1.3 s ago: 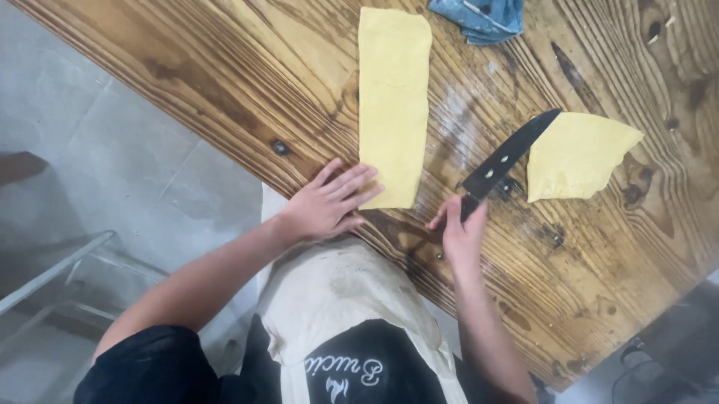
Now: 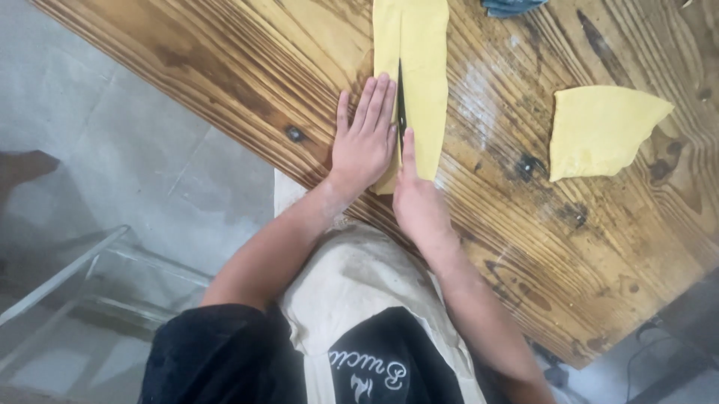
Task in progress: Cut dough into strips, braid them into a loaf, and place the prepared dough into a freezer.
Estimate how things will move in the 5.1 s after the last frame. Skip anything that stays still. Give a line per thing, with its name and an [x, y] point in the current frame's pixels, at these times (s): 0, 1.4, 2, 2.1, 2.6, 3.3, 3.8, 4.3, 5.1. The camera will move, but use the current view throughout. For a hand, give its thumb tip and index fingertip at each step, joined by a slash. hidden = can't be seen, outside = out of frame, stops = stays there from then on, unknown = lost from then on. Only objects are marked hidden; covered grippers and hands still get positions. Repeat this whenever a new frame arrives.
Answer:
long yellow dough piece (strip / braid): [413, 90] [413, 90] [413, 90] [413, 90] [413, 90] [413, 90] [413, 90] [408, 81] [401, 62]
black kitchen knife: [402, 118] [503, 202] [422, 84] [420, 78] [424, 124] [476, 174] [484, 170] [493, 166] [493, 166]
left hand: [396, 123]/[393, 84] [403, 196]/[401, 150] [409, 76]/[403, 27] [414, 72]/[411, 23] [423, 120]/[419, 77] [384, 136]/[374, 86] [385, 189]/[359, 139] [388, 147]/[370, 111] [234, 115]/[186, 66]
right hand: [400, 179]/[411, 132] [448, 227]/[470, 190] [414, 137]/[429, 91] [412, 136]/[426, 92] [415, 183]/[428, 143] [450, 212]/[469, 171] [439, 105]/[454, 74] outside [410, 168]/[435, 156]

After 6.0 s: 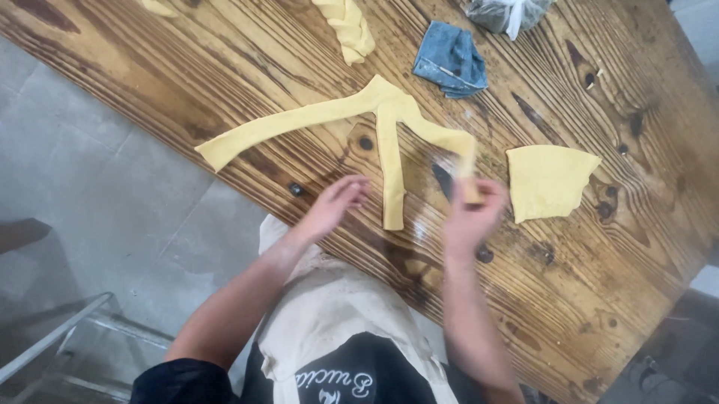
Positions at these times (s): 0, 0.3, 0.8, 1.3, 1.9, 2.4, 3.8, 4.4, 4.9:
long yellow dough piece (strip / braid): [388, 129] [349, 131] [349, 124] [357, 126] [382, 153] [394, 154] [400, 133] [404, 130] [395, 126]
left hand: [358, 186]/[368, 179] [299, 177]/[303, 173] [237, 143]/[216, 122] [253, 143]/[245, 126] [354, 182]/[358, 151] [373, 146]/[384, 126] [386, 149]/[391, 114] [386, 149]/[399, 117] [380, 138]/[388, 109]
right hand: [455, 179]/[478, 184] [364, 201]/[366, 180] [382, 171]/[404, 135] [418, 207]/[445, 183] [408, 230]/[405, 231] [420, 201]/[427, 185] [495, 207]/[490, 189] [459, 157]/[472, 146] [434, 176]/[441, 170]

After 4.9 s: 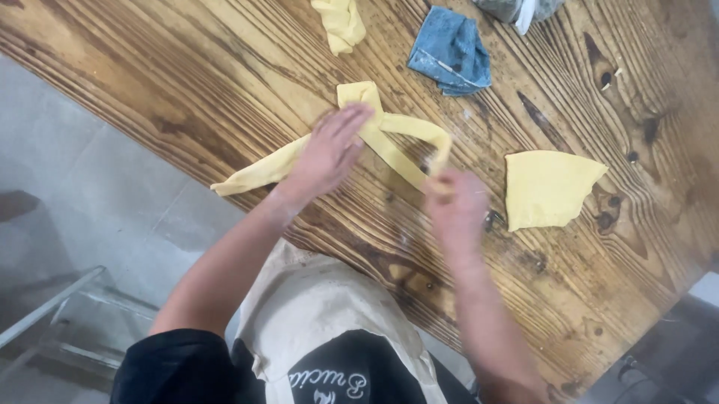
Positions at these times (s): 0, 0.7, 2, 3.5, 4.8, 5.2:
long yellow dough piece (strip / braid): [376, 137] [358, 150] [373, 163] [352, 183] [355, 183] [361, 176]
left hand: [364, 144]/[374, 111] [246, 188]/[231, 180] [374, 213]/[389, 187] [216, 224]/[215, 233] [344, 254]/[346, 224] [360, 234]/[366, 204]
right hand: [422, 186]/[430, 181] [360, 205]/[364, 179] [449, 233]/[466, 224] [338, 216]/[347, 203] [412, 235]/[425, 220] [454, 250]/[465, 246]

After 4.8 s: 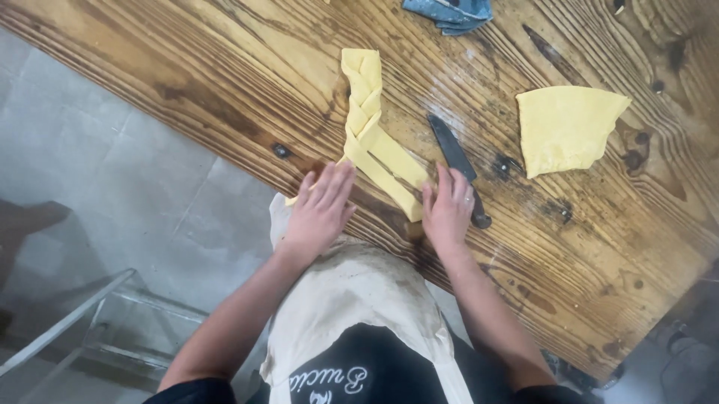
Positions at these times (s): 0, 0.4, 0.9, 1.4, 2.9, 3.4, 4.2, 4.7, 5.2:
long yellow dough piece (strip / braid): [363, 135] [369, 130] [359, 141] [348, 149] [378, 88] [379, 89] [378, 94] [371, 90] [370, 96]
left hand: [357, 205]/[356, 171] [372, 184]/[375, 150] [274, 196]/[263, 201] [316, 207]/[305, 207] [369, 164]/[358, 132] [354, 178]/[339, 149] [274, 165]/[247, 153] [233, 120]/[217, 106] [363, 173]/[375, 143]
right hand: [426, 185]/[438, 168] [472, 199]/[483, 195] [339, 245]/[333, 223] [352, 137]/[332, 115] [390, 167]/[395, 142] [426, 181]/[414, 158] [322, 195]/[311, 168] [323, 195]/[310, 170] [400, 163]/[417, 142]

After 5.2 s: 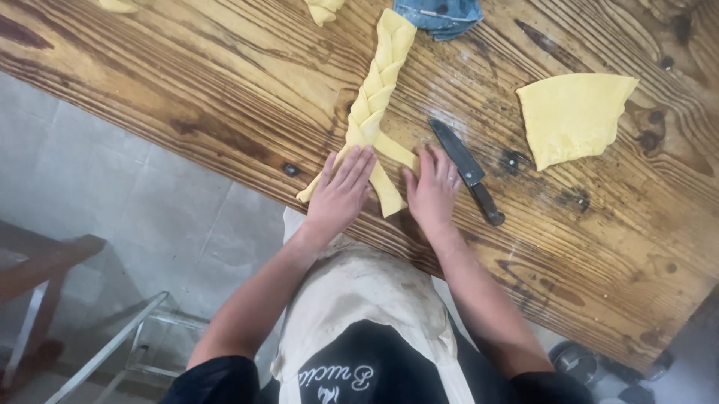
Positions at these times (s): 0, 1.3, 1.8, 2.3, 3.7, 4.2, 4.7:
left hand: [369, 185]/[376, 156] [267, 174]/[255, 164] [352, 211]/[350, 184] [321, 199]/[319, 179] [355, 213]/[358, 208] [366, 212]/[351, 193] [322, 212]/[317, 200]
right hand: [404, 172]/[418, 150] [344, 205]/[334, 182] [374, 207]/[392, 187] [363, 206]/[365, 192] [377, 197]/[385, 192] [388, 198]/[390, 178] [368, 199]/[365, 186]

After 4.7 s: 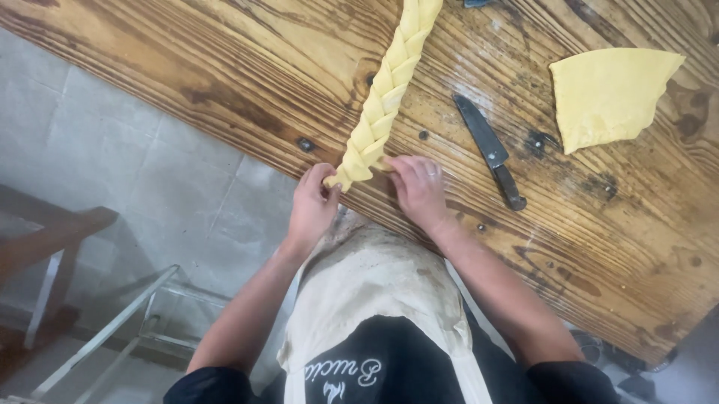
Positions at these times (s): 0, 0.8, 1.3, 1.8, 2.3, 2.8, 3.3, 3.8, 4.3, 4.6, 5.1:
long yellow dough piece (strip / braid): [389, 90] [387, 92] [387, 97] [386, 100] [383, 100] [386, 96] [388, 84] [387, 96] [356, 78] [295, 39] [295, 39]
left hand: [338, 188]/[333, 174] [353, 200]/[366, 177] [322, 192]/[327, 173] [361, 196]/[362, 189] [341, 193]/[352, 181] [361, 203]/[382, 176] [371, 178]/[344, 151] [398, 187]/[376, 152] [381, 173]/[365, 132] [207, 61]/[218, 43] outside
right hand: [386, 175]/[384, 162] [399, 175]/[404, 152] [372, 189]/[361, 178] [372, 206]/[361, 198] [388, 202]/[374, 186] [400, 202]/[381, 180] [429, 15]/outside [411, 24]/outside [284, 25]/[299, 9] outside [338, 124]/[359, 114]

